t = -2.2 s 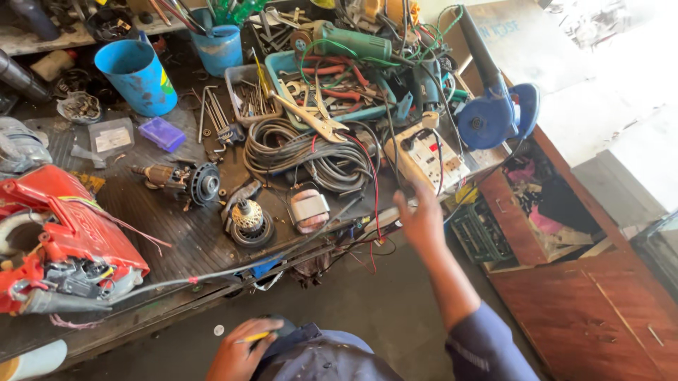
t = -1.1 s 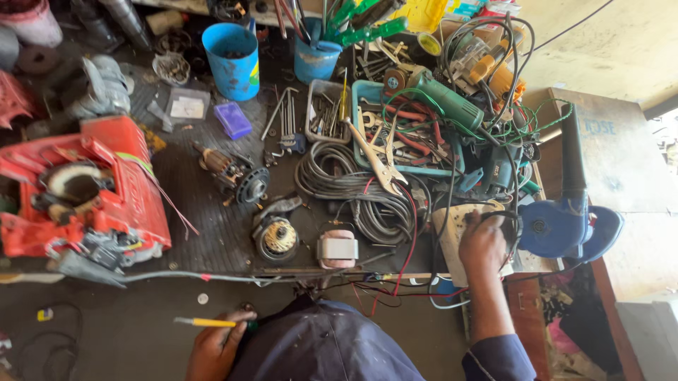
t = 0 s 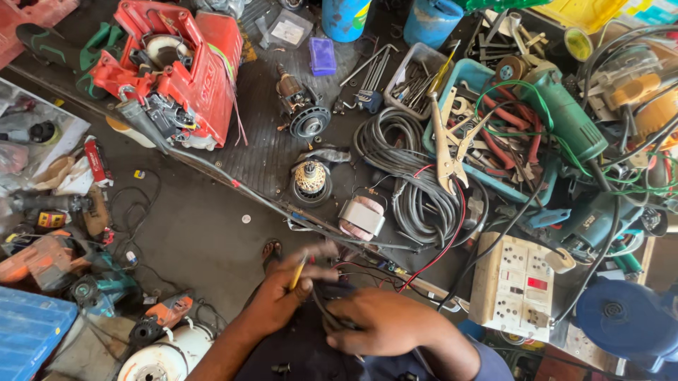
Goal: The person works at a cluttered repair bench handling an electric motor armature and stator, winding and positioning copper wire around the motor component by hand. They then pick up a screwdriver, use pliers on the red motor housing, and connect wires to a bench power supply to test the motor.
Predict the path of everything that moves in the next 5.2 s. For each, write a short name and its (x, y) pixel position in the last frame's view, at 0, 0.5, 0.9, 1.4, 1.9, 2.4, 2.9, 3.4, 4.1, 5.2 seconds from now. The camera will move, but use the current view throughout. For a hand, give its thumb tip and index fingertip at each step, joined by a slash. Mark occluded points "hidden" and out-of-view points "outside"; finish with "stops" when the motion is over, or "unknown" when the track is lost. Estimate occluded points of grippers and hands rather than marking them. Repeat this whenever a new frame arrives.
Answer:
yellow-shafted screwdriver with green handle: (297, 275) (326, 287) (329, 283) (294, 277) (257, 251) (161, 236) (181, 208) (169, 209) (197, 178) (308, 283)
red and black test lead with black plug: (331, 315) (377, 312) (383, 275) (321, 294) (300, 269) (235, 255) (227, 260) (216, 254) (245, 252) (422, 371)
left hand: (310, 285)/(323, 278) (319, 303)/(318, 294) (323, 300)/(324, 289) (295, 303)/(297, 291) (252, 275)/(258, 265) (168, 230)/(180, 223) (177, 217)/(193, 220) (164, 220)/(182, 230) (183, 205)/(191, 225) (285, 309)/(295, 293)
right hand: (338, 344)/(343, 333) (427, 327)/(422, 312) (435, 268)/(444, 253) (345, 290)/(331, 290) (296, 277)/(297, 267) (240, 256)/(242, 258) (229, 265)/(226, 263) (201, 262)/(205, 253) (232, 258)/(236, 251) unknown

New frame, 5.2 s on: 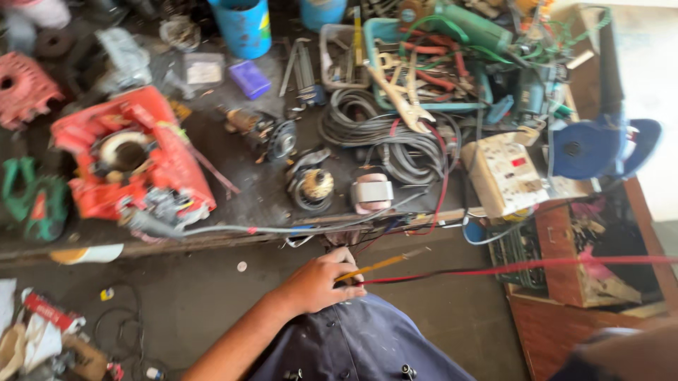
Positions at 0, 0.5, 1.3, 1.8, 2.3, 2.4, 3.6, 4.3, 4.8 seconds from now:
yellow-shafted screwdriver with green handle: (369, 269) (368, 174) (368, 22) (325, 25) (326, 95) (331, 93) (324, 103) stops
red and black test lead with black plug: (498, 270) (448, 211) (385, 138) (437, 45) (398, 112) (397, 111) (383, 130) stops
yellow-handled long-nose pliers: (84, 181) (84, 181) (84, 181) (84, 181) (84, 181) (84, 181) (84, 181) (84, 181) (60, 206)

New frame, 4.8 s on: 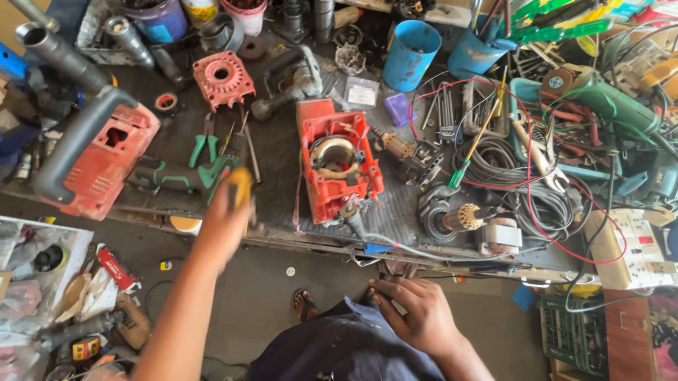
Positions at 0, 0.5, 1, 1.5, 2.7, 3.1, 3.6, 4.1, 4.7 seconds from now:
yellow-handled long-nose pliers: (240, 184) (368, 285) (366, 273) (345, 282) (330, 286) (370, 280) (368, 273) (264, 267) (256, 195)
left hand: (256, 206)/(238, 181) (379, 298)/(381, 267) (374, 276)/(379, 252) (357, 288)/(357, 264) (342, 290)/(343, 265) (375, 282)/(377, 263) (373, 274)/(375, 259) (286, 272)/(257, 250) (263, 207)/(259, 192)
right hand: (377, 299)/(374, 283) (394, 234)/(394, 223) (367, 213)/(372, 200) (377, 224)/(380, 220) (360, 224)/(357, 212) (366, 219)/(363, 207) (366, 208)/(373, 205) (405, 271)/(411, 266) (533, 292)/(539, 292)

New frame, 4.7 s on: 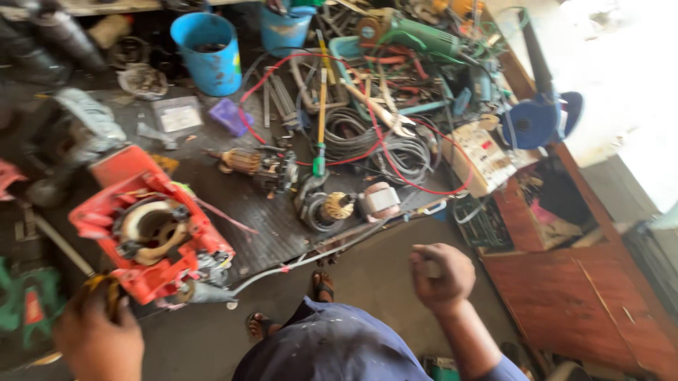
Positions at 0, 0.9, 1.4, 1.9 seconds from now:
red and black test lead with black plug: (382, 148) (382, 148) (380, 140) (400, 130)
left hand: (123, 298)/(104, 287) (309, 293)/(315, 284) (372, 263)/(381, 248) (420, 214)/(431, 197)
right hand: (414, 251)/(418, 250) (477, 138)/(479, 127) (424, 118)/(423, 120) (499, 116)/(491, 108)

